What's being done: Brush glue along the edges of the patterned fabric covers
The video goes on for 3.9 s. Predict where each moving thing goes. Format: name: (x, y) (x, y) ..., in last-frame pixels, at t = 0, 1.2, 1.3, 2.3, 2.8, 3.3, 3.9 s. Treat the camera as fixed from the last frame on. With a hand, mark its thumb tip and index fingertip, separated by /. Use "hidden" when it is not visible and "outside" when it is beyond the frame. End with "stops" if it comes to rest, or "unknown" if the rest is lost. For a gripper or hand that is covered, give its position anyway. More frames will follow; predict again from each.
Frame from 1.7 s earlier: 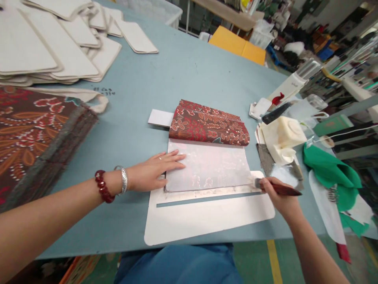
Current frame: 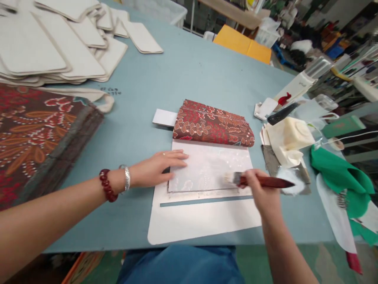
glue brush with red-brown handle: (259, 181) (274, 187) (209, 200) (216, 178) (264, 173) (304, 192) (264, 193)
red patterned fabric cover: (211, 166) (211, 166) (211, 166) (210, 165) (215, 163) (213, 128) (213, 128)
left hand: (173, 167)/(186, 162) (167, 181)/(187, 169) (167, 182)/(187, 168) (189, 170)/(186, 174) (181, 159)/(179, 163) (181, 146)/(184, 145) (164, 179)/(188, 170)
right hand: (249, 174)/(244, 181) (256, 181)/(255, 189) (204, 192)/(205, 198) (203, 184)/(206, 178) (260, 181)/(256, 170) (293, 182)/(287, 181) (255, 184)/(251, 189)

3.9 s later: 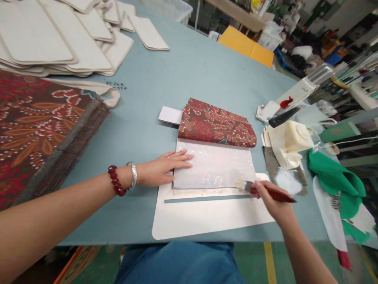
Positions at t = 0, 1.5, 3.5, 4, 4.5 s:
glue brush with red-brown handle: (266, 192) (217, 176) hidden (206, 193) (265, 188)
red patterned fabric cover: (214, 166) (214, 166) (222, 128) stops
left hand: (168, 176)/(192, 168) (189, 168)/(185, 171) (163, 135)/(166, 147) (172, 175)/(191, 168) (172, 174)/(190, 168)
right hand: (257, 184)/(253, 188) (204, 180)/(204, 177) unknown

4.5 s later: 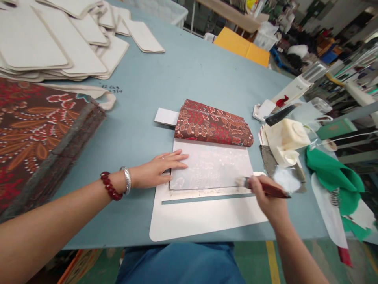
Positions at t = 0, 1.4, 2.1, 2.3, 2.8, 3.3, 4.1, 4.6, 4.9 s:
glue brush with red-brown handle: (263, 187) (216, 171) (218, 172) (218, 171) (219, 172) (265, 172) (192, 190) (232, 191) (260, 188)
red patterned fabric cover: (212, 166) (211, 164) (211, 164) (212, 162) (211, 162) (216, 147) (215, 129) stops
left hand: (170, 175)/(188, 168) (193, 174)/(193, 176) (193, 170)/(194, 172) (203, 179)/(202, 176) (175, 169)/(182, 170) (188, 132)/(183, 137) (168, 175)/(189, 167) stops
right hand: (251, 181)/(248, 189) (208, 177)/(207, 174) (211, 175)/(209, 171) (211, 175)/(208, 171) (211, 173)/(210, 170) (255, 175)/(257, 169) (183, 187)/(183, 193) (222, 184)/(221, 190) (246, 181)/(245, 189)

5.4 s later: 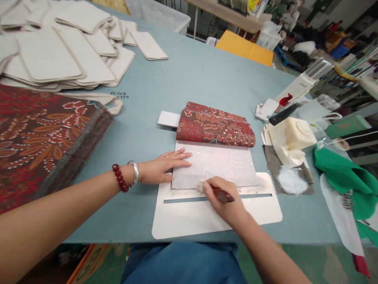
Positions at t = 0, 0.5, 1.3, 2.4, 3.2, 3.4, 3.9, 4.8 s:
glue brush with red-brown handle: (216, 192) (226, 180) (292, 179) (248, 183) (195, 191) (280, 186) (217, 175) (216, 172)
red patterned fabric cover: (214, 166) (213, 165) (219, 131) (215, 127) stops
left hand: (168, 175)/(190, 165) (190, 170)/(188, 174) (185, 123)/(184, 126) (170, 177)/(190, 168) (168, 179)/(190, 168) (172, 178)/(190, 169) (189, 169)/(187, 171) (191, 168)/(192, 170)
right hand: (206, 187)/(206, 194) (219, 179)/(216, 175) (277, 176)/(279, 171) (234, 178)/(234, 185) (187, 187)/(189, 195) (265, 179)/(264, 183) (206, 179)/(206, 176) (205, 180)/(206, 173)

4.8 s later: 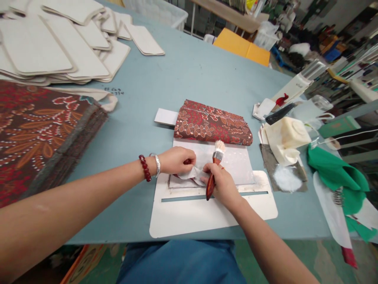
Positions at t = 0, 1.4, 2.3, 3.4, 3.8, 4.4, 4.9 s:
glue brush with red-brown handle: (214, 170) (290, 184) (271, 182) (271, 182) (232, 182) (225, 175) (224, 172)
red patterned fabric cover: (208, 164) (213, 125) stops
left hand: (189, 166)/(190, 169) (184, 105)/(179, 113) (166, 176)/(189, 168) (165, 177)/(189, 168) (165, 178)/(189, 168) (190, 169)/(187, 173) (185, 171)/(187, 169)
right hand: (203, 179)/(204, 172) (285, 178)/(283, 170) (256, 177)/(258, 184) (255, 173)/(255, 183) (222, 176)/(223, 186) (215, 174)/(212, 170) (226, 179)/(218, 170)

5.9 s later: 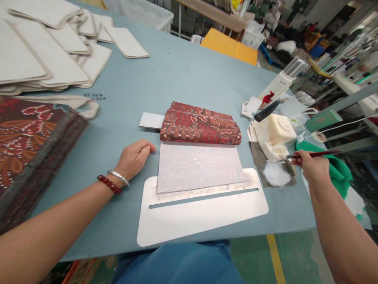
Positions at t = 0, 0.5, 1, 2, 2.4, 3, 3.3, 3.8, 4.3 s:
glue brush with red-brown handle: (310, 156) (304, 167) (266, 177) (209, 193) (230, 179) (202, 171) (201, 172) (243, 169) (284, 174)
red patterned fabric cover: (201, 166) (201, 166) (201, 166) (201, 166) (199, 165) (196, 164) (195, 166) (202, 161) (200, 128)
left hand: (150, 147)/(155, 151) (154, 145)/(154, 153) (160, 180)/(175, 173) (153, 181)/(175, 172) (178, 177)/(177, 180) (181, 177)/(181, 181) (180, 170)/(181, 173) (165, 167)/(167, 170) (162, 133)/(164, 133)
right hand: (296, 150)/(296, 153) (291, 166)/(290, 164) (254, 171)/(248, 176) (201, 187)/(203, 196) (219, 174)/(216, 165) (196, 177)/(193, 175) (195, 183)/(192, 177) (238, 178)/(231, 171) (278, 167)/(267, 167)

